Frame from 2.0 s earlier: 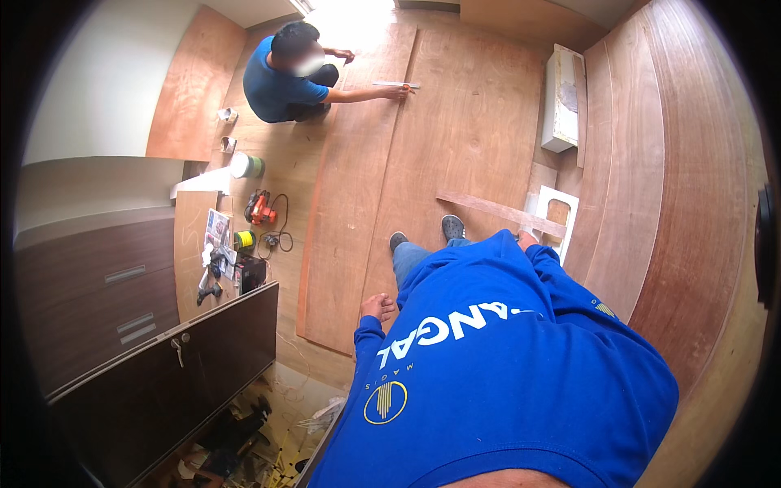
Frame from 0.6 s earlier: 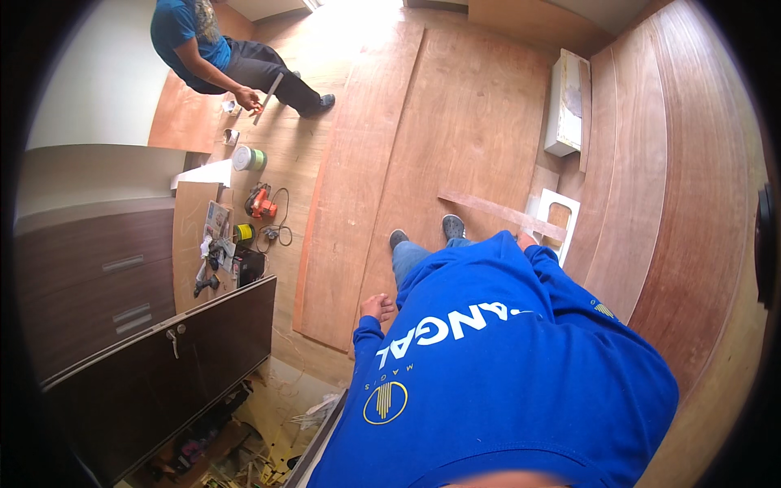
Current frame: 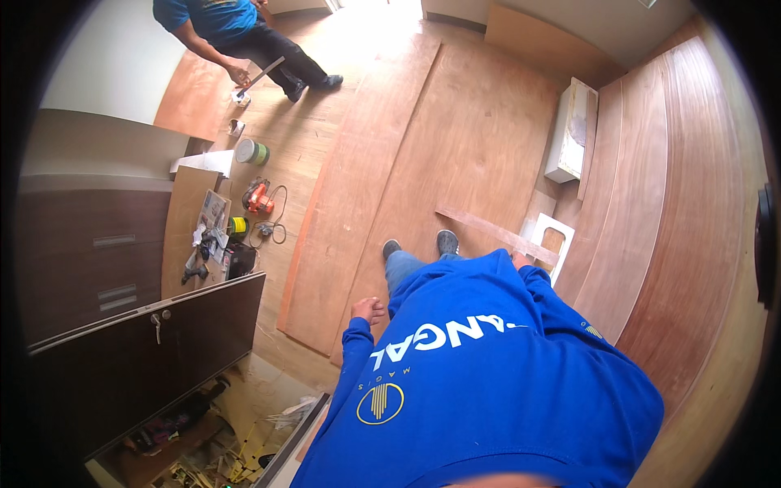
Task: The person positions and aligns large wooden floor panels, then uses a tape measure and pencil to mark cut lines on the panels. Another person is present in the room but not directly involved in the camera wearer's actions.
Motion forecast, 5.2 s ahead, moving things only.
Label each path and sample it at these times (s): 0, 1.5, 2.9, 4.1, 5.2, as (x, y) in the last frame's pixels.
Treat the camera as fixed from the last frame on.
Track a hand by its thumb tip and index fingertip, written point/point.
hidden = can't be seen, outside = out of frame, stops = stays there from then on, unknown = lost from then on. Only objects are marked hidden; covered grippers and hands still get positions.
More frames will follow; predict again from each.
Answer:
left hand: (376, 298)/(379, 301) (391, 299)/(386, 300) (391, 300)/(393, 305) (388, 311)/(391, 313) (383, 294)/(384, 296)
right hand: (500, 260)/(509, 258) (506, 245)/(513, 247) (483, 228)/(492, 226) (499, 245)/(508, 243) (499, 252)/(509, 249)

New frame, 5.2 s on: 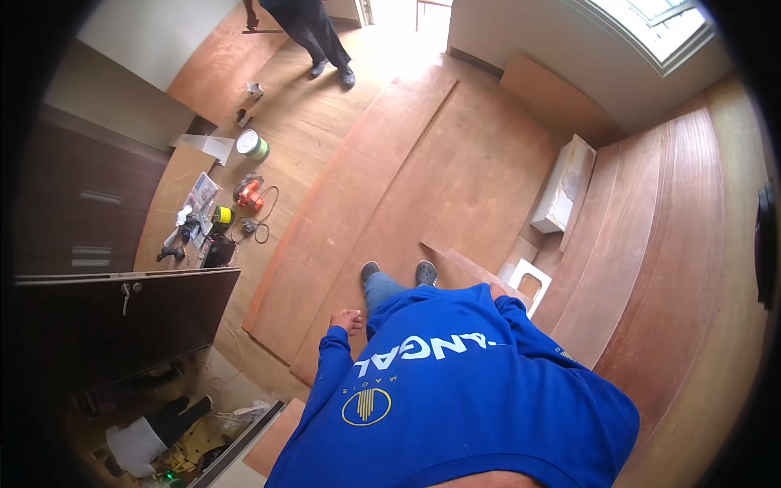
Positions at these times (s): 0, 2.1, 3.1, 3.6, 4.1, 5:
narrow plywood strip: (476, 272) (476, 272) (505, 297) (513, 323) (544, 296) (509, 274)
black tape measure: hidden hidden hidden (350, 299) (348, 325) (281, 334)
left hand: (359, 312)/(359, 314) (321, 356)/(314, 357) (328, 306)/(327, 307) (349, 316)/(346, 316) (358, 328)/(351, 329) (287, 321)/(287, 327)
right hand: (477, 290)/(486, 288) (504, 308)/(508, 312) (513, 365)/(511, 363) (475, 397)/(470, 402) (518, 333)/(517, 335) (404, 263)/(407, 267)

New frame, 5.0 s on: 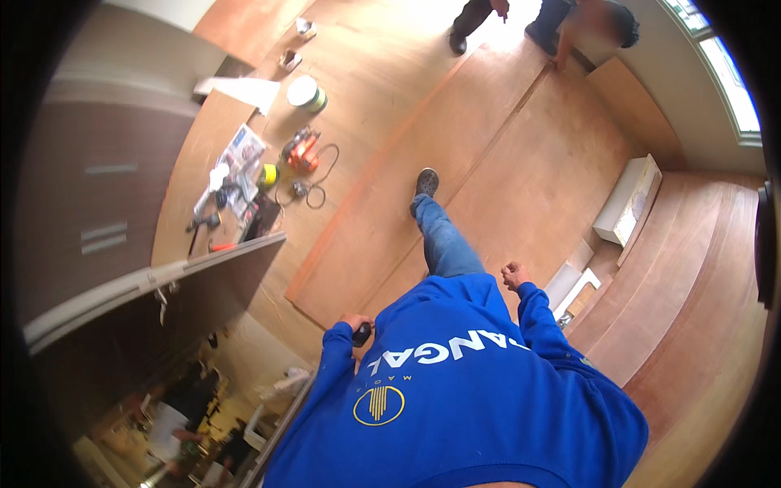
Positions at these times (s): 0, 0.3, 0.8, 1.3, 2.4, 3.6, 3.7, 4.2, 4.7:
black tape measure: (361, 333) (325, 267) (333, 142) (347, 49) (447, 138) hidden hidden hidden hidden
left hand: (369, 320)/(367, 324) (337, 249)/(337, 258) (317, 108)/(317, 111) (366, 54)/(360, 57) (461, 151)/(459, 149) (467, 158)/(469, 152) (469, 160)/(469, 154) (473, 175)/(470, 169) (486, 183)/(479, 179)
right hand: (502, 270)/(503, 274) (493, 203)/(493, 211) (467, 175)/(461, 181) (284, 202)/(279, 206) (418, 269)/(413, 253) (412, 256)/(412, 246) (412, 255)/(413, 246) (414, 262)/(415, 255) (416, 273)/(418, 266)

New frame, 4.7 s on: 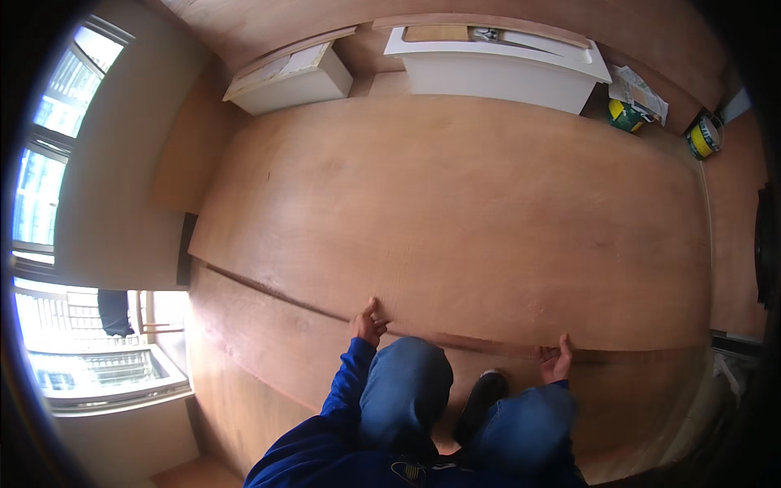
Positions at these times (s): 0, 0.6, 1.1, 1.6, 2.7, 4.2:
large plywood sheet: (458, 207) (458, 207) (458, 207) (458, 207) (446, 55) outside
left hand: (372, 299)/(373, 310) (291, 30)/(301, 46) outside outside outside (634, 371)/(627, 374)
right hand: (568, 335)/(555, 332) (691, 89)/(677, 123) outside outside outside (582, 1)/(599, 24)

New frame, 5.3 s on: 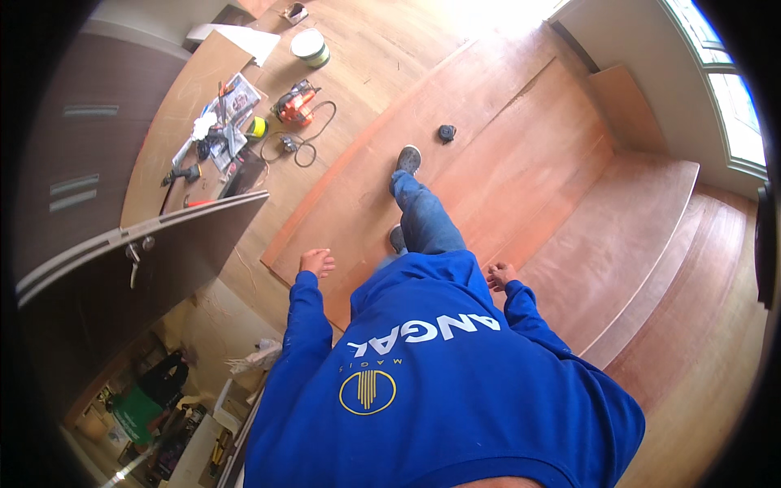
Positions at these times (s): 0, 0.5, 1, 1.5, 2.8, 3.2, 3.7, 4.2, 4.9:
black tape measure: (447, 133) (447, 133) (447, 133) (447, 133) (398, 42) (338, 24) (336, 13) (321, 13) (336, 16)
left hand: (327, 251)/(327, 252) (335, 152)/(332, 163) (392, 40)/(377, 29) (376, 17)/(392, 4) (425, 22)/(417, 33) (360, 1)/(364, 18) outside outside/(393, 2) outside/(381, 11)
right hand: (489, 266)/(489, 272) (455, 150)/(457, 158) (434, 131)/(427, 142) (423, 103)/(422, 107) (411, 32)/(419, 29) (335, 14)/(346, 13) outside/(333, 7) outside/(323, 2) outside/(327, 4)

